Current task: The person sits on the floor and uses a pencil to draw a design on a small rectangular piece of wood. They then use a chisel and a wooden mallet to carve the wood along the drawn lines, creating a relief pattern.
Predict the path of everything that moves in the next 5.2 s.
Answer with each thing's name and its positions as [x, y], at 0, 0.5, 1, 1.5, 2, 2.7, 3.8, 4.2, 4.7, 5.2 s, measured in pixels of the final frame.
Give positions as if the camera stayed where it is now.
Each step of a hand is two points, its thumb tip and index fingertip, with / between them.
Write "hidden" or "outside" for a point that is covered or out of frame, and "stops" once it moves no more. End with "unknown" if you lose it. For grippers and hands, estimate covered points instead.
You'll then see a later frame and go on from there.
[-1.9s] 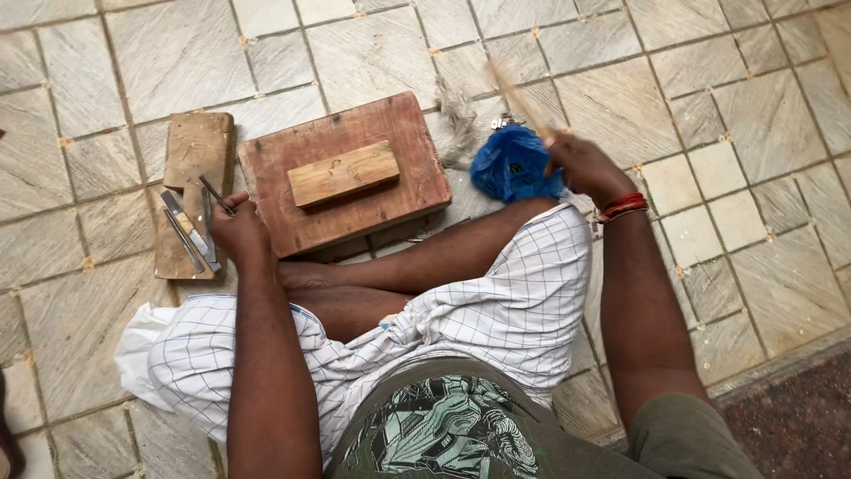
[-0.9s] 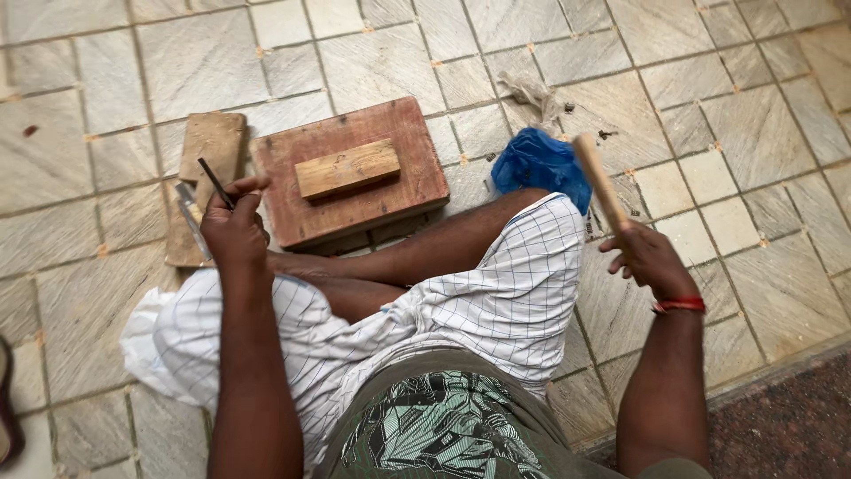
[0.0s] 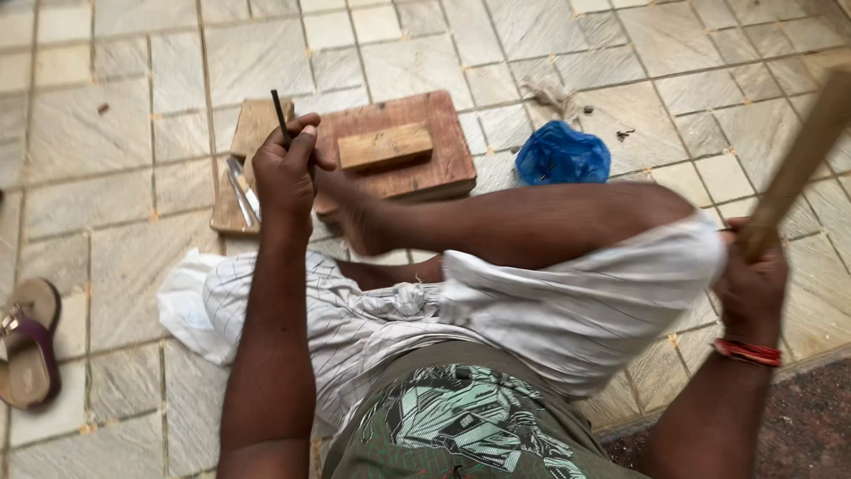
wooden mallet stick: [798, 162] [685, 87] [481, 131] [481, 157] [505, 149] [478, 163] [468, 158] [492, 145] [436, 169] [470, 148]
thin dark metal chisel: [281, 117] [282, 173] [283, 208] [316, 239] [330, 222] [395, 176] [402, 183] stops
low reddish wooden stool: [392, 152] [392, 152] [375, 179] [392, 211] stops
small rectangular wood block: [386, 146] [386, 146] [373, 178] [393, 213] stops
left hand: [308, 130]/[316, 120] [390, 294]/[399, 315] [294, 207]/[288, 216] [322, 247]/[313, 245] [322, 208]/[340, 211] [397, 183]/[403, 171] [401, 191]/[408, 184] [402, 196]/[409, 190] stops
right hand: [724, 234]/[732, 224] [625, 140]/[621, 132] [460, 175]/[463, 171] [473, 213]/[478, 208] [489, 183]/[484, 183] [475, 202]/[475, 198] [471, 198]/[472, 181] [479, 193]/[481, 184] [467, 199]/[465, 187] [468, 184]/[470, 179]

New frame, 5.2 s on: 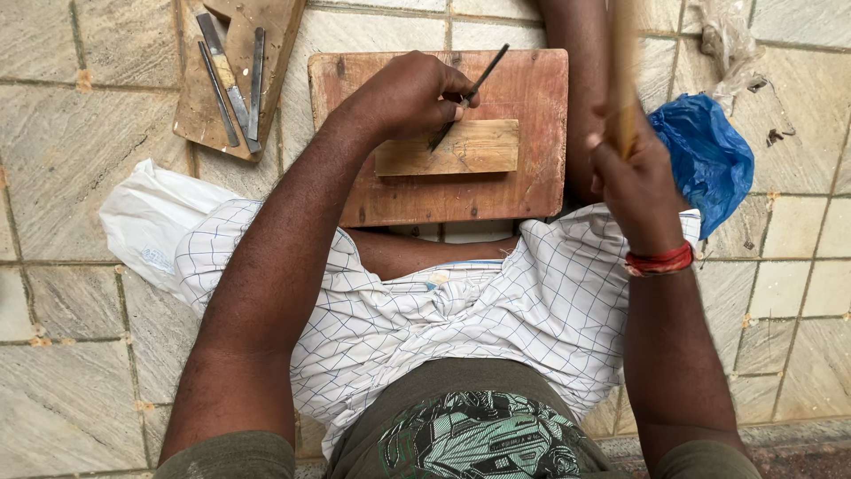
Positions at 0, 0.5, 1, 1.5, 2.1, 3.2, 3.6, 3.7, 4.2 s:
wooden mallet stick: [622, 69] [534, 74] [622, 51] [531, 57] [528, 48] [602, 96] [594, 98] stops
thin dark metal chisel: [469, 96] [463, 93] [461, 91] [458, 91] [452, 88] [462, 107] [467, 107] stops
left hand: [456, 113]/[472, 99] [450, 110]/[468, 97] [453, 107]/[464, 93] [452, 109]/[461, 92] [448, 107]/[453, 90] [457, 126]/[464, 112] [467, 119]/[476, 104] stops
right hand: [587, 141]/[590, 124] [577, 152]/[580, 126] [596, 125]/[600, 94] [584, 126]/[584, 96] [588, 119]/[588, 83] [590, 192]/[571, 202] [596, 191]/[597, 151] stops

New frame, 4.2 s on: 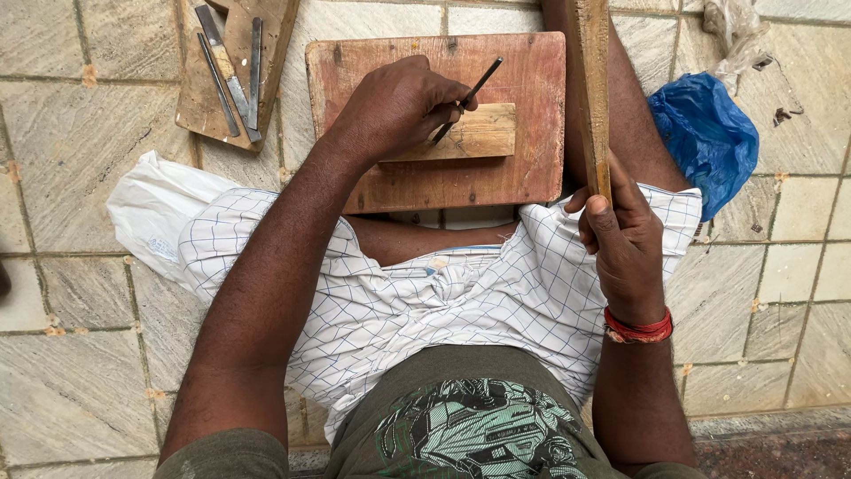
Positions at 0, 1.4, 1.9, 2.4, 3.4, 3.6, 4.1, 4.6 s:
wooden mallet stick: [594, 93] [589, 95] [658, 104] [585, 105] [595, 126] [561, 138] [597, 157] [554, 141]
thin dark metal chisel: [467, 101] [487, 118] [487, 129] [490, 130] [487, 139] [486, 145] [485, 149] [478, 148]
left hand: [464, 114]/[472, 99] [517, 91]/[516, 102] [524, 102]/[517, 105] [528, 113]/[520, 117] [526, 125]/[520, 133] [526, 130]/[519, 139] [521, 139]/[511, 159] [519, 147]/[508, 165]
right hand: [594, 196]/[600, 149] [576, 208]/[590, 171] [576, 203]/[595, 166] [565, 206]/[562, 180] [541, 225]/[547, 202] [531, 225]/[535, 206] [519, 231]/[530, 209] [517, 231]/[532, 209]

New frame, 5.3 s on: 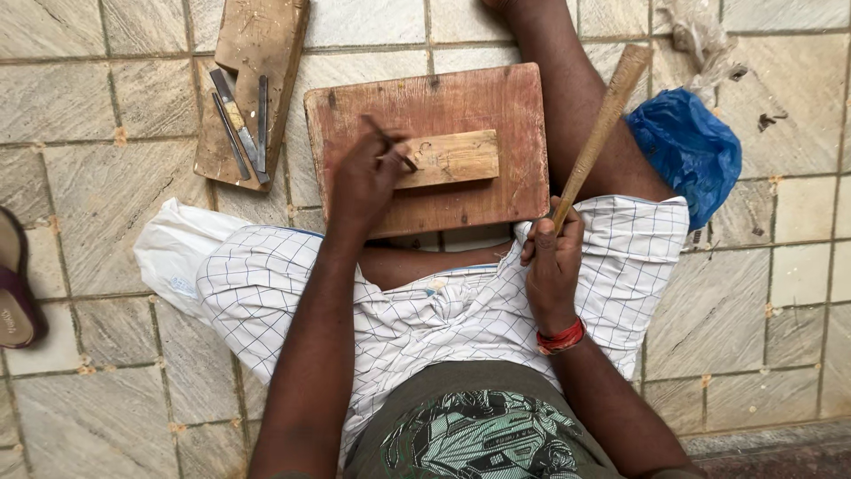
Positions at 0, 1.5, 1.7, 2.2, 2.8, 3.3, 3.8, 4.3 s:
wooden mallet stick: [601, 133] [529, 132] [517, 135] [455, 74] [501, 40] [457, 54] [460, 32] [377, 62]
thin dark metal chisel: [390, 144] [419, 110] [419, 109] [422, 116] [419, 112] [414, 113] [406, 117] [395, 123]
left hand: [392, 142]/[397, 137] [423, 129]/[421, 109] [423, 129]/[422, 110] [425, 133]/[425, 116] [423, 132]/[419, 116] [416, 134]/[412, 119] [407, 137]/[406, 125] [403, 139]/[398, 131]
right hand: [547, 222]/[548, 200] [522, 239]/[530, 187] [526, 240]/[527, 186] [517, 138]/[513, 84] [508, 86]/[498, 44] [496, 100]/[483, 52] [474, 82]/[461, 48] [454, 107]/[428, 52]

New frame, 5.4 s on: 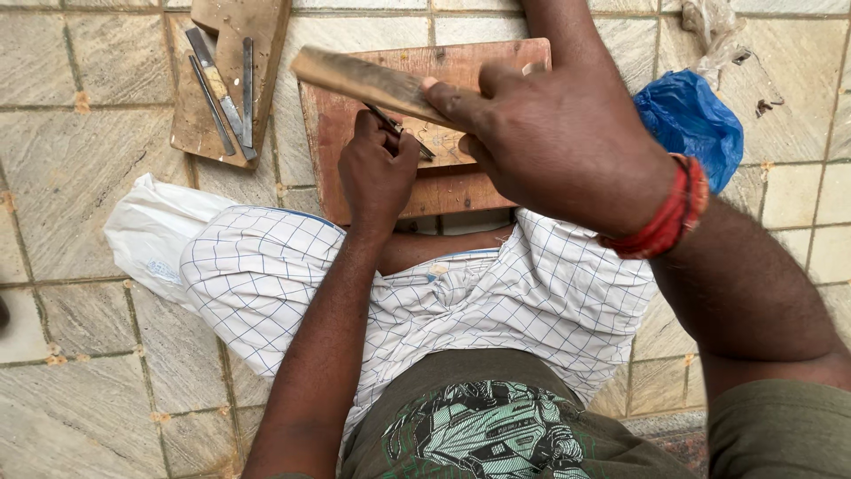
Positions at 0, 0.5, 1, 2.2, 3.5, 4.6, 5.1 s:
wooden mallet stick: [386, 89] [386, 102] [589, 102] [520, 96] [539, 87] [616, 76] [564, 98]
thin dark metal chisel: [398, 129] [399, 139] [426, 91] [452, 107] [468, 114] [472, 126] [477, 132]
left hand: [404, 136]/[387, 135] [403, 141]/[383, 131] [429, 113]/[431, 97] [446, 127]/[446, 116] [495, 85]/[493, 94] [503, 103]/[498, 106] [511, 106]/[505, 122]
right hand: [469, 122]/[436, 84] [493, 147]/[464, 96] [603, 200]/[588, 168] [560, 196]/[577, 140] [566, 189]/[582, 141] [579, 189]/[603, 144] [553, 207]/[578, 162]

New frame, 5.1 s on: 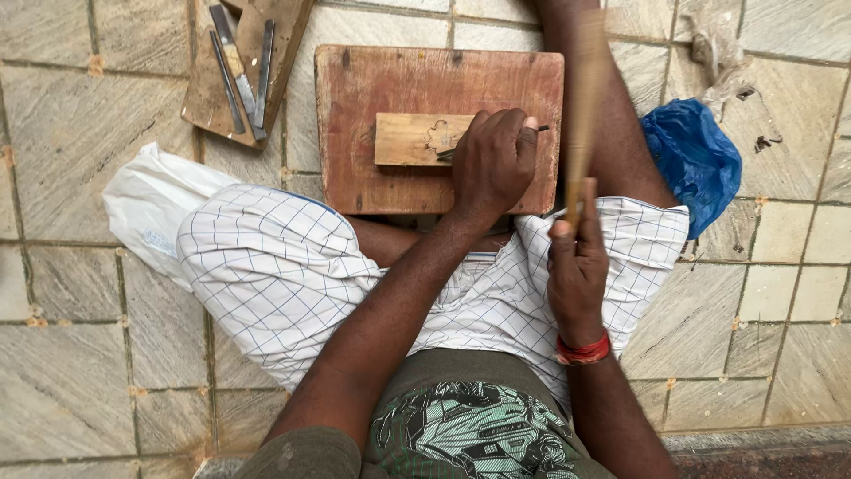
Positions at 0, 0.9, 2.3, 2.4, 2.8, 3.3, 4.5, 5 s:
wooden mallet stick: [582, 117] [587, 119] [466, 81] [417, 64] [396, 79] [369, 47] [381, 113] [315, 108]
thin dark metal chisel: [492, 142] [415, 118] [414, 116] [414, 116] [412, 123] [408, 123] [409, 142] [388, 145]
left hand: [529, 120]/[521, 135] [420, 128]/[417, 115] [429, 131]/[422, 120] [430, 132]/[418, 120] [428, 133]/[414, 124] [426, 135]/[413, 128] [424, 142]/[410, 132] [425, 143]/[418, 154]
right hand: [562, 224]/[590, 182] [565, 224]/[588, 185] [498, 180]/[514, 109] [475, 157]/[474, 98] [476, 117]/[456, 79] [453, 113]/[430, 66] [473, 133]/[410, 92] [447, 129]/[382, 92]

